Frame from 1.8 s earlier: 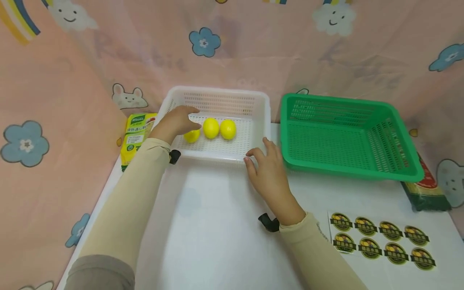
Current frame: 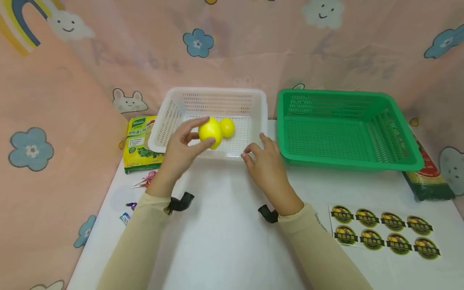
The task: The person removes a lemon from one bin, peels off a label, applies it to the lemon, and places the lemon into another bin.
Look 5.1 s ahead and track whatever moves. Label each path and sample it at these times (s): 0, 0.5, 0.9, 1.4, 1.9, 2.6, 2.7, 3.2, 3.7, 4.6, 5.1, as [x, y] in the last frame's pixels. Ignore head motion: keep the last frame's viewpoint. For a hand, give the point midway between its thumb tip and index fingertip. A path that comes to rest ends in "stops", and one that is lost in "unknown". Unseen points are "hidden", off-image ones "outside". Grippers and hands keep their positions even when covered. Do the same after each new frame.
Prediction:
yellow lemon: [210, 134] [235, 199] stops
white sheet of round stickers: [382, 230] [382, 230] [382, 230] [382, 230] [381, 234] [350, 234] [349, 234] [337, 233] [323, 216] [321, 219] [318, 215]
round black and gold sticker: [341, 213] [341, 213] [341, 213] [341, 213] [341, 213] [314, 219] [314, 220] [301, 225] [298, 219] [302, 229] [298, 222]
left hand: [218, 130] [247, 192] [248, 195] [248, 197] [272, 204] [321, 229] [318, 228] [308, 225] [305, 219] [310, 224] [305, 218]
right hand: [250, 155] [250, 154] [251, 155] [280, 169] [368, 221] [329, 227] [327, 228] [321, 228] [315, 217] [317, 224] [313, 221]

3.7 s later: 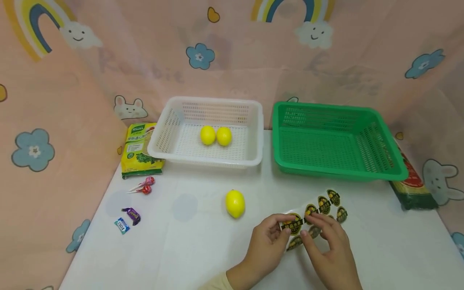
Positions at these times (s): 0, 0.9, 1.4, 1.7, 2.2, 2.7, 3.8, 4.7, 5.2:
white sheet of round stickers: [316, 219] [315, 223] [311, 219] [310, 217] [308, 216] [311, 214] [314, 219] [340, 234] [342, 232]
round black and gold sticker: [293, 223] [296, 234] [293, 227] [291, 227] [291, 223] [293, 226] [292, 234] [328, 223] [323, 222]
left hand: [300, 223] [304, 228] [299, 222] [297, 222] [296, 219] [299, 220] [297, 223] [308, 214] [281, 198]
right hand: [308, 222] [310, 228] [307, 226] [305, 227] [305, 222] [307, 224] [307, 235] [341, 227] [336, 226]

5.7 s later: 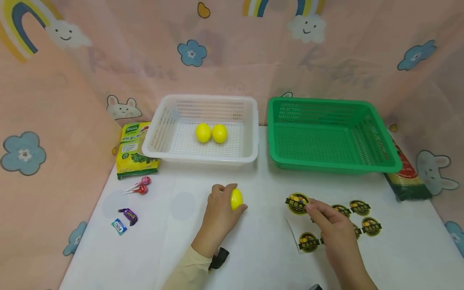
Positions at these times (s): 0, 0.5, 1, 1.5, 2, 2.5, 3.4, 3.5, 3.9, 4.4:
yellow lemon: [236, 199] [253, 186] [259, 189] [258, 189] [260, 191] [256, 202] [263, 200] [264, 201] [267, 206] [266, 207]
round black and gold sticker: [297, 203] [274, 190] [265, 192] [262, 192] [260, 193] [253, 202] [268, 200] [269, 201] [271, 208] [270, 206]
left hand: [248, 196] [257, 181] [257, 179] [261, 180] [261, 178] [256, 186] [263, 190] [263, 192] stops
right hand: [309, 204] [289, 190] [279, 192] [275, 189] [277, 189] [294, 193] [267, 204] [267, 206] [264, 207] [273, 200]

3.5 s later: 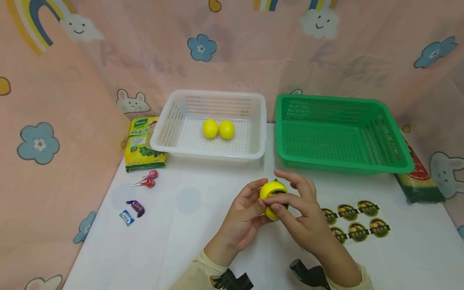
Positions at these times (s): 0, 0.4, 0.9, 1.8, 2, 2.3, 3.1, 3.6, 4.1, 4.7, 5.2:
yellow lemon: [273, 198] [276, 203] [276, 203] [278, 206] [280, 202] [276, 201] [262, 194] [257, 196] [262, 190] [315, 119] [316, 138]
round black and gold sticker: [276, 198] [278, 205] [278, 203] [281, 209] [284, 203] [279, 200] [262, 191] [259, 193] [263, 187] [321, 115] hidden
left hand: [271, 189] [269, 194] [270, 192] [273, 196] [273, 192] [271, 190] [264, 185] [260, 188] [264, 181] [326, 112] [330, 132]
right hand: [274, 203] [271, 204] [280, 198] [273, 197] [287, 188] [290, 195] [350, 164] [375, 153] [362, 163] stops

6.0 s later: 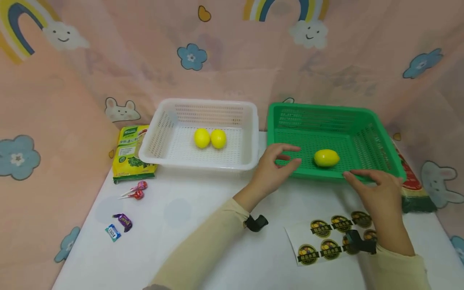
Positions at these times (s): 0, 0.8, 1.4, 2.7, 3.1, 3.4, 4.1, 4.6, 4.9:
yellow lemon: [202, 139] [202, 139] [202, 139] [207, 119] [223, 152] [229, 206] [233, 211] stops
left hand: [305, 154] [216, 154] [212, 122] [221, 116] [238, 148] [244, 198] [247, 205] [300, 239] [314, 252]
right hand: [355, 172] [282, 150] [240, 167] [241, 167] [242, 167] [242, 167] [252, 169] [323, 215] [324, 237]

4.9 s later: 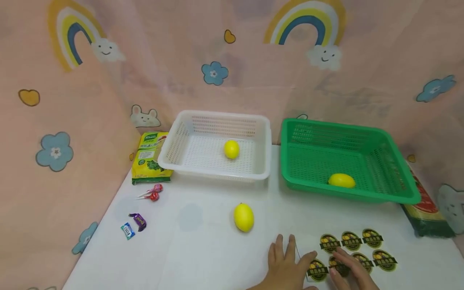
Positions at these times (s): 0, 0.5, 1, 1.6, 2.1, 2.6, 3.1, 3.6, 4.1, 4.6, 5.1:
white sheet of round stickers: [345, 253] [346, 254] [344, 253] [317, 232] [314, 235] [312, 232] [308, 223] [312, 225] [309, 221] [302, 214] [299, 213]
left hand: [325, 268] [328, 271] [326, 257] [319, 235] [320, 239] [317, 236] [310, 231] [313, 233] [310, 225] [305, 218] [305, 219]
right hand: [336, 253] [339, 253] [333, 249] [338, 238] [334, 243] [327, 242] [326, 238] [325, 238] [324, 236] [319, 225] [317, 225]

